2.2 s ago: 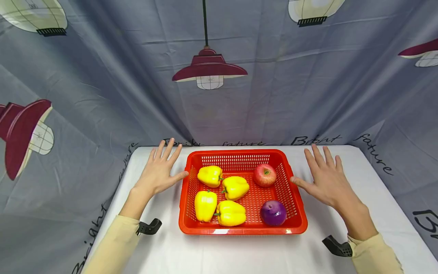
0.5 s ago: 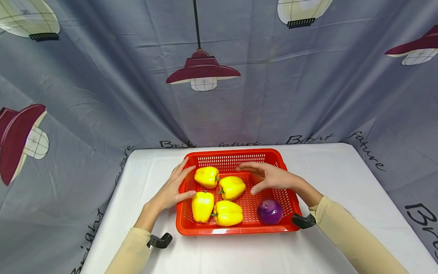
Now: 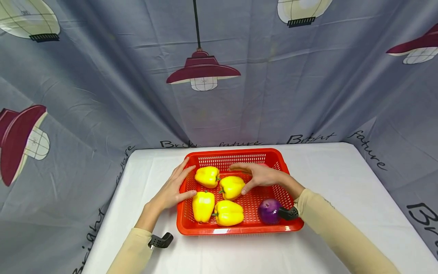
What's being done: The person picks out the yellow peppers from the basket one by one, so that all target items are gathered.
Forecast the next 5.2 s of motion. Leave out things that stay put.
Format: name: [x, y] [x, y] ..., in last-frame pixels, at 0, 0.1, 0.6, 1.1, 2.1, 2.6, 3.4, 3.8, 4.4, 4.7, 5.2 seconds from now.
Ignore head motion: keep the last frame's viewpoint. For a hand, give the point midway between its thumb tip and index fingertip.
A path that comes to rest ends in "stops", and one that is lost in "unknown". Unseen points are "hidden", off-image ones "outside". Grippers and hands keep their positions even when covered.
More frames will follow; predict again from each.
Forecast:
yellow bell pepper: [233, 187] [233, 187] [233, 187] [233, 187] [231, 189] [231, 188] [235, 176] [239, 172] [244, 170] [250, 170] [260, 169]
right hand: [238, 181] [238, 181] [233, 185] [230, 189] [230, 192] [229, 191] [232, 178] [238, 172] [242, 170] [249, 169] [260, 168]

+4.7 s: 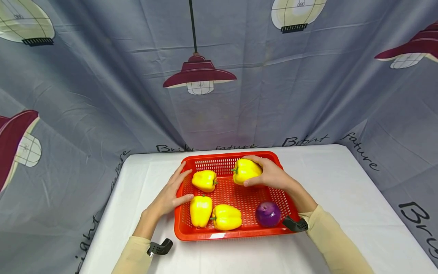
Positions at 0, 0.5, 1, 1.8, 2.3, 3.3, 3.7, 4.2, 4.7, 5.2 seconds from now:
yellow bell pepper: [247, 172] [256, 171] [279, 168] [303, 171] [307, 178] [306, 182] stops
right hand: [246, 171] [257, 171] [280, 165] [306, 168] [311, 173] [311, 177] [312, 176] [311, 177] [315, 179] [317, 179]

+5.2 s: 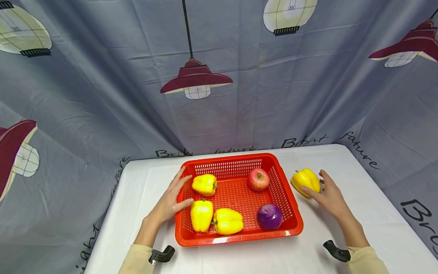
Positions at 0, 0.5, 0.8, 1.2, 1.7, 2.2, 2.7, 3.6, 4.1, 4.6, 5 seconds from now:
right hand: [317, 179] [318, 174] [315, 173] [308, 172] [294, 174] [279, 179] [264, 184] [241, 178] [233, 180] [223, 182] [218, 182]

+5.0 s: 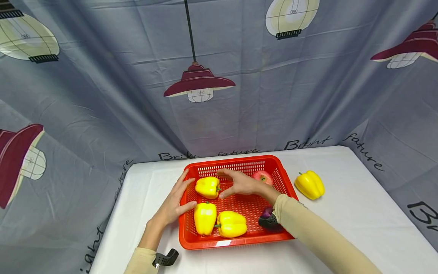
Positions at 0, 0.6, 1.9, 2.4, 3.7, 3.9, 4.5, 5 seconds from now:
yellow bell pepper: [207, 187] [207, 187] [207, 189] [208, 187] [216, 177] [219, 174] [233, 173] [247, 167]
right hand: [221, 184] [215, 185] [209, 192] [211, 190] [218, 180] [220, 177] [234, 174] [250, 167]

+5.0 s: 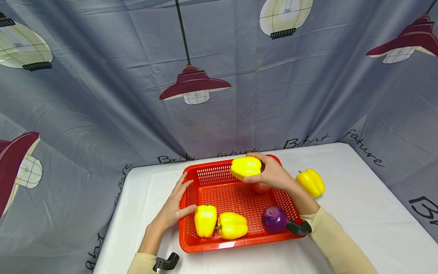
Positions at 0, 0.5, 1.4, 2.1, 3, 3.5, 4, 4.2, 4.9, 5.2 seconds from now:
yellow bell pepper: [246, 167] [264, 166] [310, 171] [335, 174] [340, 176] [338, 177] [336, 178] stops
right hand: [249, 167] [267, 165] [315, 170] [340, 174] [348, 176] stops

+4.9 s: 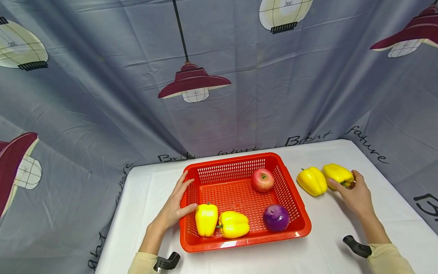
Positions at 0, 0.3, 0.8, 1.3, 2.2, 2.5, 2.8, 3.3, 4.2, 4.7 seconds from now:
right hand: [350, 176] [351, 175] [347, 173] [340, 174] [308, 177] [294, 178] [285, 180] [269, 189] [248, 203] [241, 212]

